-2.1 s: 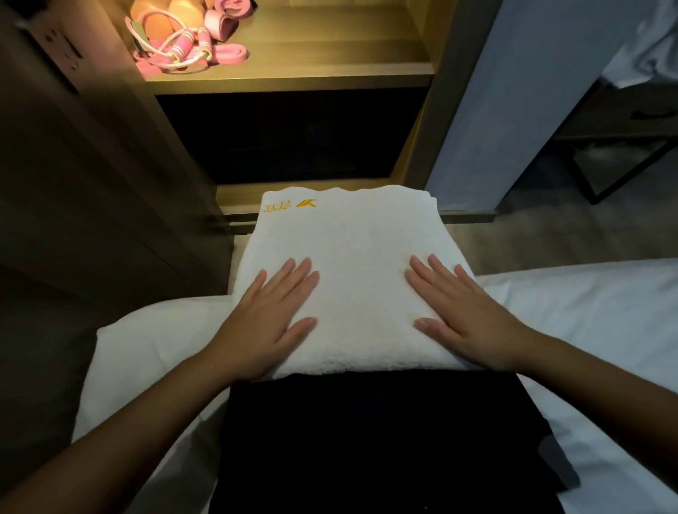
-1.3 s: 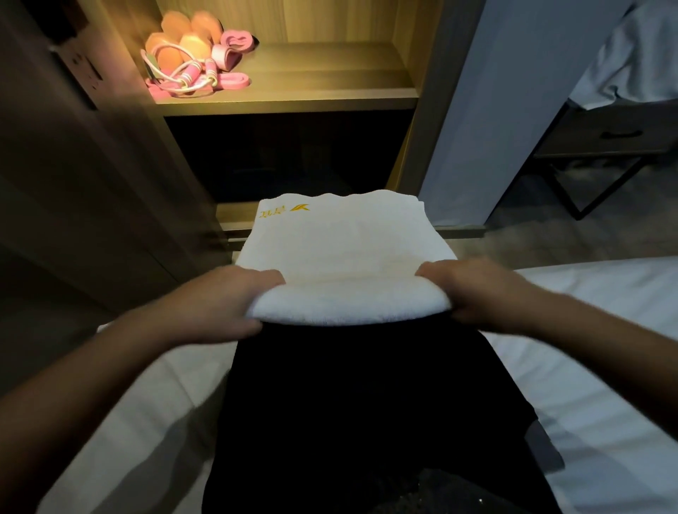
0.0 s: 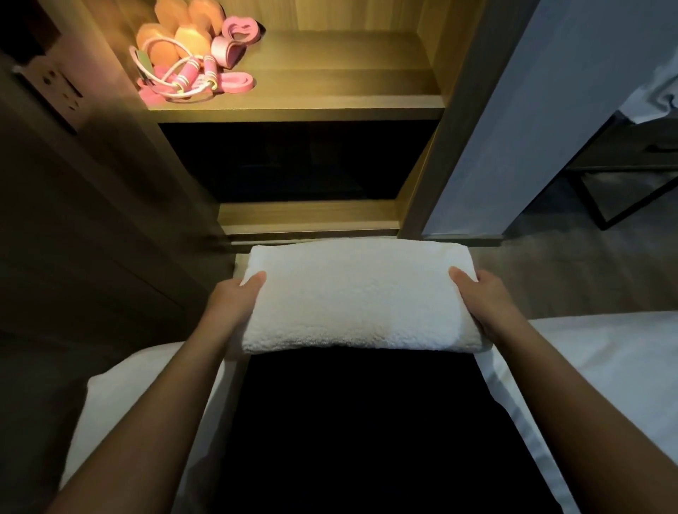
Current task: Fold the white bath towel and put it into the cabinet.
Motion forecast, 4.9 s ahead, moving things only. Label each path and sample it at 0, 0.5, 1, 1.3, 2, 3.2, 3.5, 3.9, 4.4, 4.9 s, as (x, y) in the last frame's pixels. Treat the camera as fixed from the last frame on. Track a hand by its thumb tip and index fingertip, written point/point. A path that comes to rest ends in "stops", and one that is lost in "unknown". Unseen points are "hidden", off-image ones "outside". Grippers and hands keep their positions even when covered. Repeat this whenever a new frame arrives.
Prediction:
white towel with gold logo: (360, 295) (358, 297) (354, 293) (365, 289) (364, 292) (354, 270) (352, 268) (353, 268) (358, 261) (353, 261)
left hand: (262, 271)/(256, 288) (348, 264)/(344, 238) (253, 269)/(234, 266) (245, 288)/(253, 294) (256, 297)/(235, 281) (286, 321)/(292, 263) (278, 310)/(281, 267) (269, 316)/(274, 265) (331, 304)/(340, 272) (334, 298)/(333, 249)
right hand: (453, 265)/(458, 276) (370, 268)/(374, 242) (368, 257)/(382, 238) (295, 251)/(303, 238) (306, 250)/(309, 241) (404, 310)/(392, 257) (420, 303)/(413, 264) (428, 307)/(421, 260) (386, 288)/(380, 261) (393, 302)/(387, 255)

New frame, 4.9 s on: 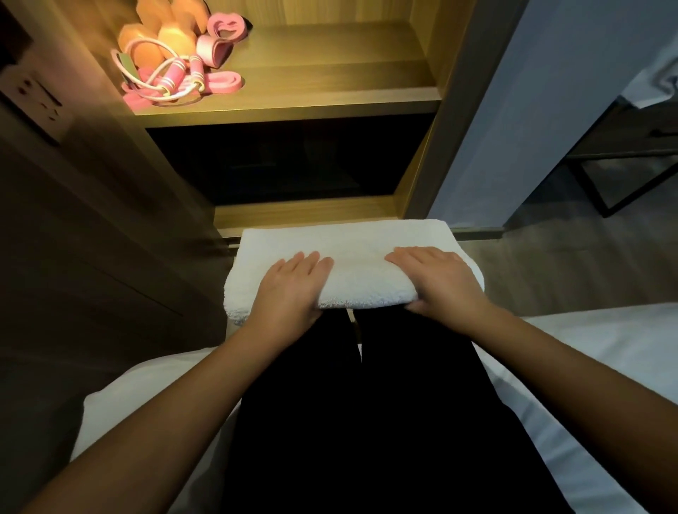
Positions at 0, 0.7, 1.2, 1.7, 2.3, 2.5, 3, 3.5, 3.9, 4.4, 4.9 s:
white towel with gold logo: (352, 265) (346, 270) (350, 268) (347, 267) (350, 265) (353, 262) (347, 264) (345, 278) stops
left hand: (333, 304)/(331, 254) (325, 320)/(325, 265) (326, 316)/(325, 265) (322, 318)/(325, 265) (326, 258)/(338, 270) (335, 265)/(335, 267) (272, 260)/(273, 272) (248, 291)/(247, 292) (240, 303)/(249, 305) (250, 274)/(258, 290) (254, 252)/(260, 285)
right hand: (395, 307)/(387, 258) (442, 264)/(438, 281) (416, 267)/(399, 273) (381, 262)/(375, 265) (386, 266)/(379, 262) (385, 267)/(380, 266) (377, 271)/(378, 270) (377, 285)/(378, 284) (472, 270)/(442, 297) (439, 278)/(432, 288) (421, 255)/(423, 282)

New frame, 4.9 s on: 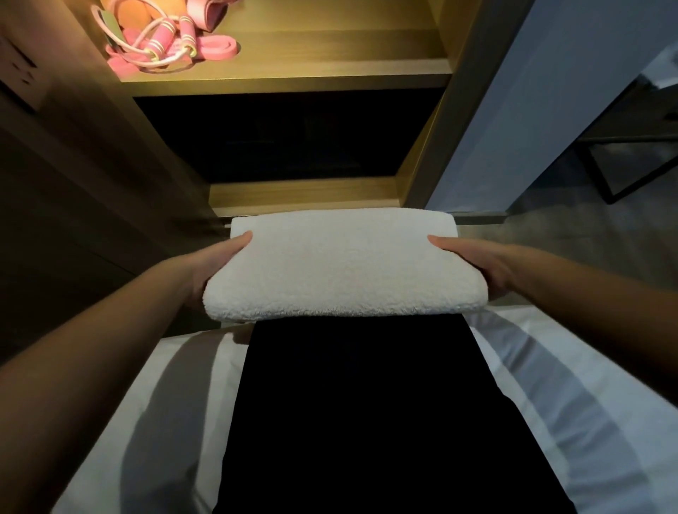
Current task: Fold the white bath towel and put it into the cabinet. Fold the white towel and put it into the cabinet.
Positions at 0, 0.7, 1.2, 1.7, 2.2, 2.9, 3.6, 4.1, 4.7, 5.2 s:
white towel with gold logo: (345, 263) (349, 245) (350, 219) (358, 108) (352, 37) (356, 14) outside outside outside outside
left hand: (251, 234)/(257, 268) (268, 237)/(264, 268) (252, 182)/(248, 192) (248, 65)/(246, 96) (265, 7)/(254, 24) (332, 61)/outside (335, 12)/outside outside outside outside
right hand: (426, 240)/(426, 268) (419, 225)/(443, 192) (436, 197)/(437, 214) (447, 80)/(446, 101) (429, 9)/(442, 25) (386, 65)/outside (379, 22)/outside outside outside outside

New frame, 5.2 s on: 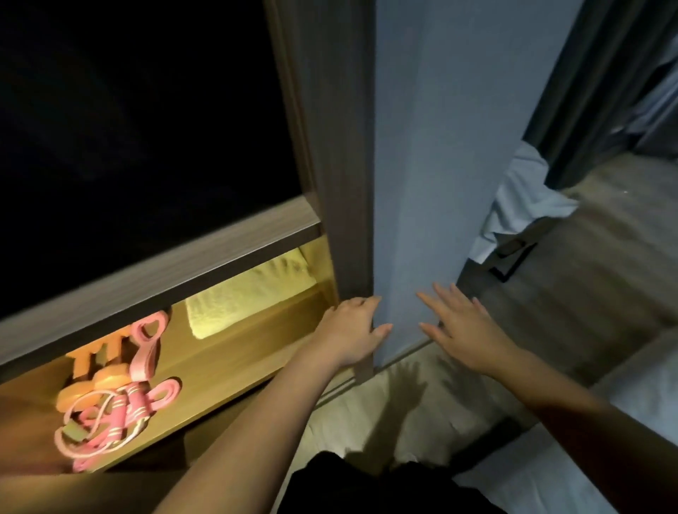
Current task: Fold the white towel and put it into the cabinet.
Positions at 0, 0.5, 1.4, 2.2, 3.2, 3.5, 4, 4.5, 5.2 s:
large white towel: (517, 201) (517, 201) (517, 201) (485, 207) (571, 63) (599, 24) (639, 56) (610, 218) (417, 375)
left hand: (391, 320)/(379, 291) (504, 268)/(493, 247) (530, 176)/(509, 167) (497, 176)/(485, 175) outside outside outside outside (370, 357)/(374, 357)
right hand: (420, 320)/(419, 287) (539, 283)/(542, 256) (568, 177)/(559, 157) (523, 158)/(509, 155) outside outside outside outside (391, 320)/(381, 316)

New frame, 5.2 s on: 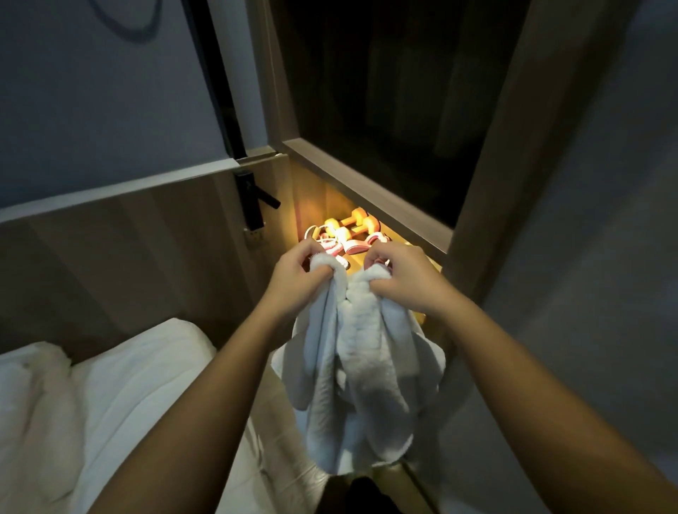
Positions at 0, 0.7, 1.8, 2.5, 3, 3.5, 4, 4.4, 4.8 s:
large white towel: (355, 366) (289, 264) (164, 370) (203, 398) (212, 380) (224, 363) (234, 370) (231, 377) (232, 386)
left hand: (333, 262)/(332, 261) (297, 228)/(297, 226) (189, 332)/(194, 329) (242, 356)/(256, 347) (255, 348)/(275, 332) (271, 321)/(280, 321) (284, 317)/(283, 323) (281, 330)/(289, 327) (274, 364)/(272, 353)
right hand: (363, 281)/(361, 270) (309, 243)/(307, 233) (192, 357)/(195, 347) (237, 361)/(242, 364) (256, 339)/(254, 342) (261, 319)/(260, 319) (284, 334)/(288, 313) (287, 336)/(283, 333) (296, 334)/(294, 340)

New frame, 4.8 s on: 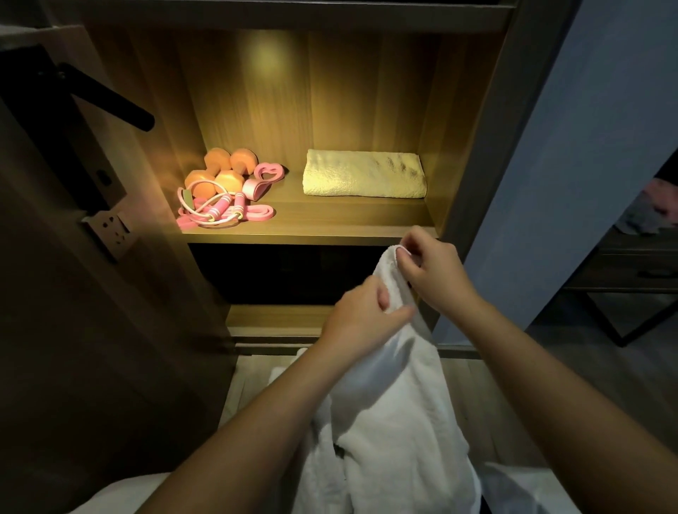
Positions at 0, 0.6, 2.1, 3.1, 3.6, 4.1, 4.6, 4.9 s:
large white towel: (381, 408) (384, 421) (358, 420) (357, 341) (369, 268) (352, 272) (368, 264) (369, 283)
left hand: (414, 305)/(387, 304) (381, 316)/(390, 323) (376, 319)/(387, 329) (358, 281)/(344, 273) (263, 191)/(277, 178) (361, 65)/(363, 68) (258, 140)/(261, 162) (303, 91)/(297, 120)
right hand: (397, 249)/(402, 256) (458, 247)/(450, 249) (383, 313)/(373, 306) (406, 242)/(405, 262) (473, 94)/(452, 120) (374, 101)/(375, 114) (469, 68)/(460, 88) (404, 128)/(419, 78)

